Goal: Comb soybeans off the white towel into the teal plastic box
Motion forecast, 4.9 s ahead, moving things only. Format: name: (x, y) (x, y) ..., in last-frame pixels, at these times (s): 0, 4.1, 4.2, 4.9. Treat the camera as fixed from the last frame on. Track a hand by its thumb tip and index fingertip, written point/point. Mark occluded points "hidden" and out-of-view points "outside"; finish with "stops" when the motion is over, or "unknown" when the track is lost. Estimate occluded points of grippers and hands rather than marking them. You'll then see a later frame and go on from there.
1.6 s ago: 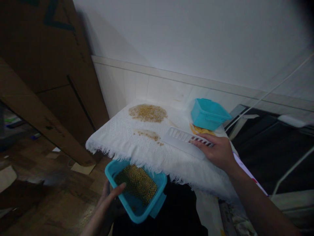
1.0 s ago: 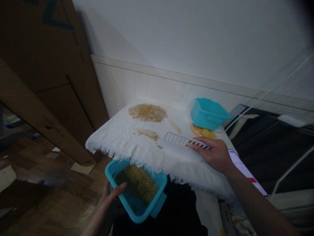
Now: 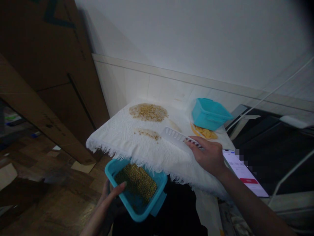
white slotted plastic comb: (180, 142) (168, 146) (168, 146) (171, 145)
right hand: (189, 141)/(185, 139) (176, 144)/(172, 144) (176, 144)/(172, 144) (178, 146)/(174, 144)

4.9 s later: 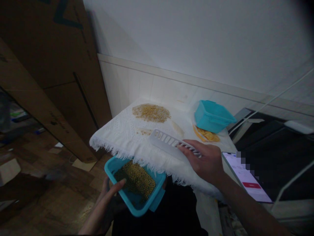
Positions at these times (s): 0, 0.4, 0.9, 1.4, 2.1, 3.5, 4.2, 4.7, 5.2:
white slotted plastic comb: (174, 146) (175, 141) (174, 143) (170, 145) (170, 146) (166, 147) (163, 155) (171, 150) (179, 146)
small scatter of soybeans: (146, 133) (150, 136) (149, 136) (148, 139) (147, 140) (146, 134) stops
right hand: (182, 147)/(177, 145) (181, 141)/(178, 139) (179, 142)/(177, 141) (177, 146)/(173, 144) (177, 147)/(173, 145) (174, 149)/(171, 147) (171, 152)/(166, 153) (178, 152)/(174, 151) (185, 148)/(183, 146)

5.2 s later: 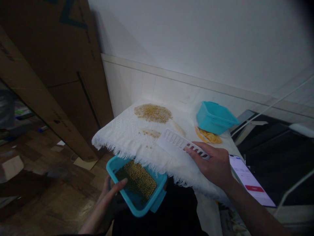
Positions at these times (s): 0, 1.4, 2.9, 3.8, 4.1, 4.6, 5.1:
teal plastic box with soybeans: hidden (134, 181) (127, 177) (120, 173) (122, 174) (140, 188) (139, 186)
white slotted plastic comb: (182, 146) (159, 130) (150, 132) (132, 149) (163, 135) (178, 133) (177, 130)
small scatter of soybeans: (150, 134) (143, 133) (138, 137) (155, 135) stops
right hand: (188, 148)/(186, 147) (166, 129)/(163, 127) (155, 132)/(152, 130) (141, 150)/(136, 151) (168, 137)/(166, 135) (183, 131)/(182, 129) (182, 130)/(181, 128)

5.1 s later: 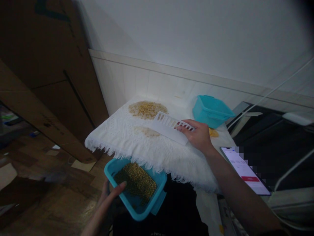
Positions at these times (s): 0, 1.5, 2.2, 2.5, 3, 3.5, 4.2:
white slotted plastic comb: (172, 127) (170, 136) (170, 138) (170, 139) (169, 141) (168, 141) (168, 137)
small scatter of soybeans: (151, 134) (150, 142) (153, 146) (153, 147) (153, 149) stops
right hand: (177, 127)/(176, 124) (175, 132)/(175, 130) (174, 134)/(174, 132) (174, 136)/(173, 133) (174, 138)/(173, 135) (173, 139)/(173, 136) (173, 133)/(173, 131)

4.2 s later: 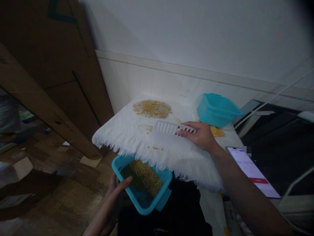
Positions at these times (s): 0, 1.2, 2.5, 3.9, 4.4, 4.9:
teal plastic box with soybeans: (142, 182) (142, 181) (142, 181) (140, 180) (139, 180) (136, 177)
white slotted plastic comb: (172, 135) (180, 134) (175, 133) (160, 136) (160, 137) (160, 141)
small scatter of soybeans: (156, 148) (156, 148) (156, 148) (144, 140) (144, 143) (143, 144)
right hand: (177, 131)/(176, 129) (185, 132)/(185, 130) (181, 133)/(179, 130) (167, 134)/(164, 131) (166, 135)/(162, 132) (167, 138)/(163, 136)

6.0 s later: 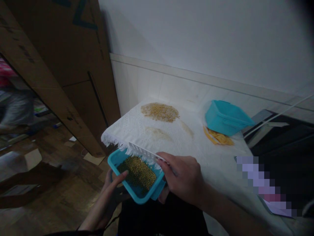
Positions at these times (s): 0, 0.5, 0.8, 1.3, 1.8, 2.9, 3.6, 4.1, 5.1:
white slotted plastic comb: (149, 155) (171, 127) (168, 128) (163, 128) (158, 130) (153, 136) (152, 139) (146, 151) (162, 133)
right hand: (163, 158)/(154, 156) (177, 125)/(175, 122) (174, 126)/(171, 123) (168, 126)/(165, 123) (164, 129)/(160, 125) (160, 136)/(155, 133) (159, 138)/(154, 136) (153, 152)/(146, 152) (168, 129)/(170, 129)

